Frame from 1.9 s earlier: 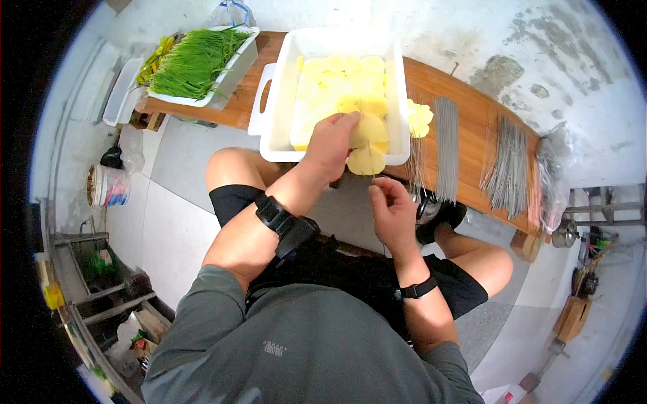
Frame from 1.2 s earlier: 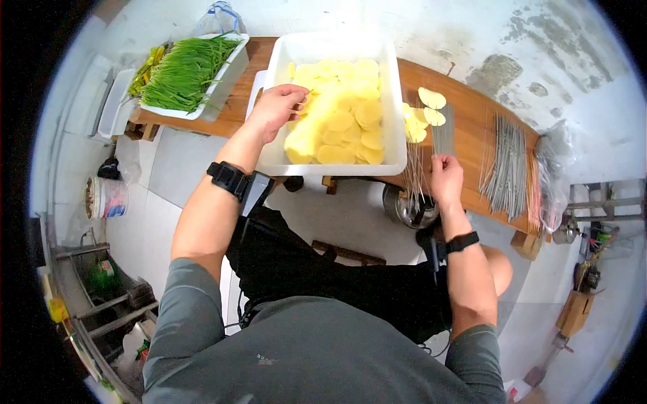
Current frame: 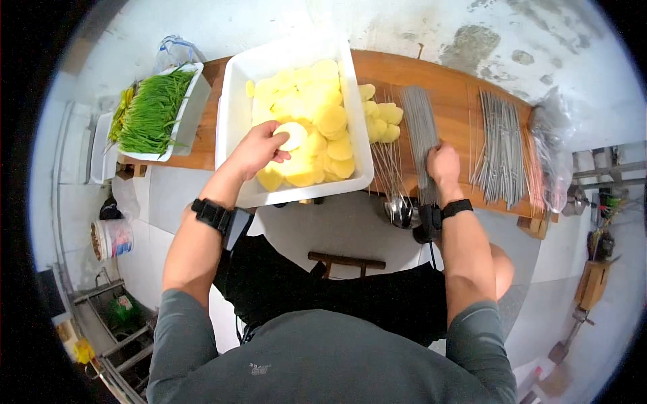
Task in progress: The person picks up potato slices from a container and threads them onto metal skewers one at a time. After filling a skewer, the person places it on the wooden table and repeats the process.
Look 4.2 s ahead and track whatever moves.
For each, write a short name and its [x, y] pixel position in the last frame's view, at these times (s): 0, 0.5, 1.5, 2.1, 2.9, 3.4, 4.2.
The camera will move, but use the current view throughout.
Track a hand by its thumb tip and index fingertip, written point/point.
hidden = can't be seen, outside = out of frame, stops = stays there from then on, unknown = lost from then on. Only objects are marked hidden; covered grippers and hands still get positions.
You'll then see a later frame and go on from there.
pair of thin metal skewers: hidden [429, 157] [318, 190] [320, 189] [328, 192] [327, 201] [327, 207]
round potato slice: [291, 135] [286, 148] [286, 158] [286, 154] [259, 139] [255, 143] [261, 144]
left hand: [289, 131]/[291, 134] [283, 143]/[288, 145] [290, 154]/[295, 146] [290, 155]/[295, 144] [254, 139]/[267, 133] [254, 143]/[262, 136] [264, 143]/[268, 138]
right hand: [433, 144]/[438, 148] [433, 147]/[437, 153] [333, 220]/[334, 227] [330, 218]/[332, 219] [340, 226]/[340, 220] [341, 233]/[340, 227] [340, 236]/[338, 231]

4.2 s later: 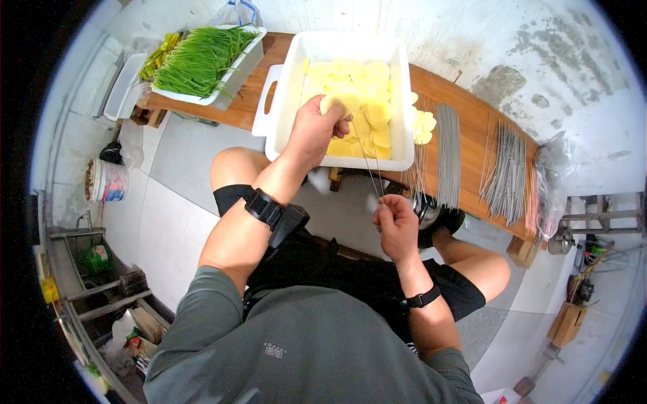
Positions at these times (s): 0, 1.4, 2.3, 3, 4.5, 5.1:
pair of thin metal skewers: [375, 176] [379, 172] [426, 172] [417, 172] [409, 173] [410, 171]
round potato slice: [340, 104] [359, 131] [421, 168] [411, 169] [400, 171] [401, 169]
left hand: [343, 104]/[346, 101] [365, 126]/[360, 119] [359, 120]/[345, 109] [331, 108]/[319, 103] [338, 71]/[339, 72] [329, 126]/[330, 115]
right hand: [381, 203]/[380, 199] [377, 197]/[374, 196] [428, 186]/[426, 185] [418, 188]/[416, 185] [408, 189]/[406, 189] [410, 188]/[406, 187]

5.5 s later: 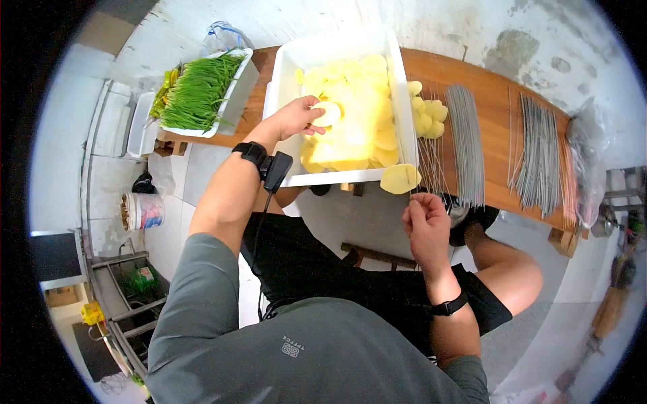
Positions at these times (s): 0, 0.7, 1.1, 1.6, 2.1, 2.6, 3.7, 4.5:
pale potato slice: [326, 114] [311, 104] hidden hidden hidden hidden hidden hidden
left hand: [325, 110]/[325, 110] [319, 115]/[312, 104] [317, 118]/[324, 94] [330, 130]/[326, 94] [327, 110]/[326, 86] [309, 93]/[312, 90] [386, 85]/[380, 56] [344, 63]/[344, 62]

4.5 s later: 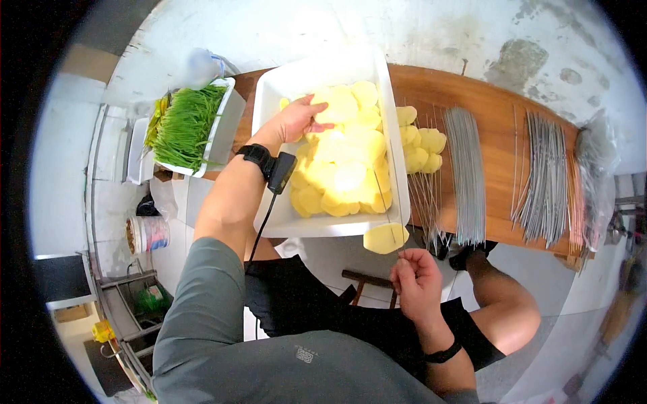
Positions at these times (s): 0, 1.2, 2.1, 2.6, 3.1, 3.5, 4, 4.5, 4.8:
pair of thin metal skewers: [397, 235] [370, 246] [360, 259] [361, 262] [365, 264] [367, 262] [371, 261] [369, 259] [371, 255]
round potato slice: [385, 238] [364, 255] [354, 268] [355, 270] [358, 272] [356, 269] [359, 268] [356, 262] [355, 255]
large oval potato slice: [333, 107] [300, 164] [283, 181] [289, 182] [289, 185] [316, 201] [316, 203] [335, 215] [338, 222]
left hand: [326, 97]/[328, 92] [307, 170]/[312, 154] [292, 190]/[296, 179] [297, 189]/[302, 178] [298, 194]/[303, 184] [318, 204]/[323, 187] [313, 199]/[314, 176] [333, 210]/[331, 189] [340, 220]/[342, 199]
right hand: [398, 259]/[397, 255] [380, 275]/[378, 271] [370, 288]/[370, 284] [371, 289]/[371, 287] [372, 291]/[372, 288] [370, 290]/[369, 287] [373, 290]/[373, 286] [369, 285]/[368, 282] [369, 279]/[369, 275]

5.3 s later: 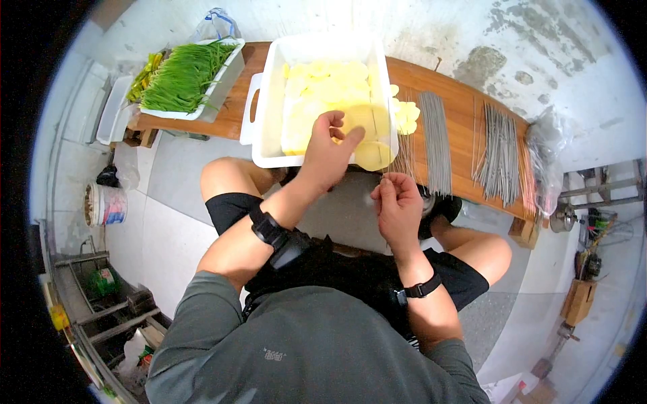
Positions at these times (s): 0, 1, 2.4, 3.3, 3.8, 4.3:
pair of thin metal skewers: [384, 156] [357, 165] [349, 172] [355, 172] [354, 171] [360, 170]
round potato slice: [373, 155] [350, 138] [334, 121] [342, 121] [343, 125] [352, 133]
large oval potato slice: [364, 123] [339, 110] [315, 82] [326, 91] [327, 93] [338, 99]
left hand: [361, 128]/[349, 117] [337, 119]/[342, 121] [322, 96]/[327, 87] [335, 106]/[337, 93] [338, 108]/[342, 96] [347, 115]/[348, 99]
right hand: [383, 178]/[381, 176] [373, 188]/[374, 185] [368, 208]/[367, 196] [365, 203]/[365, 193] [364, 204]/[365, 193] [370, 204]/[369, 195]

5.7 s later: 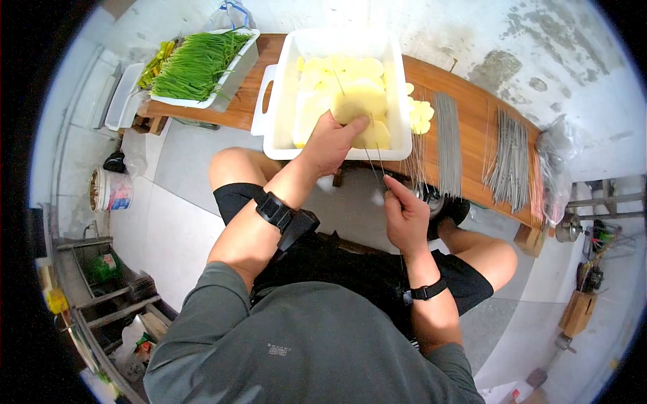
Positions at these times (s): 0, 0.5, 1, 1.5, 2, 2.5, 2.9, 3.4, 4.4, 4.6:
pair of thin metal skewers: [375, 157] [374, 153] [376, 156] [376, 158] [374, 159] [376, 165] [376, 164] [435, 138] [416, 143] [416, 143]
round potato slice: [370, 135] [370, 139] [375, 151] [375, 155] [373, 156] [375, 164] [375, 163] [436, 119] [418, 127] [418, 127]
large oval potato slice: [360, 105] [359, 108] [366, 119] [368, 123] [368, 124] [372, 132] [373, 132] [437, 93] [416, 99] [416, 99]
left hand: [365, 116]/[370, 101] [368, 122]/[374, 107] [359, 105]/[371, 103] [360, 100]/[370, 102] [360, 102]/[369, 101] [367, 111]/[375, 115] [365, 110]/[372, 115] [326, 79]/[330, 85] [325, 118]/[321, 105] [327, 105]/[322, 95]
right hand: [388, 193]/[386, 175] [387, 186]/[383, 171] [388, 185]/[389, 170] [386, 193]/[387, 174] [385, 188]/[387, 175] [384, 189]/[385, 181] [382, 189]/[384, 182] [427, 167]/[425, 170] [451, 149]/[456, 152] [453, 150]/[456, 153]

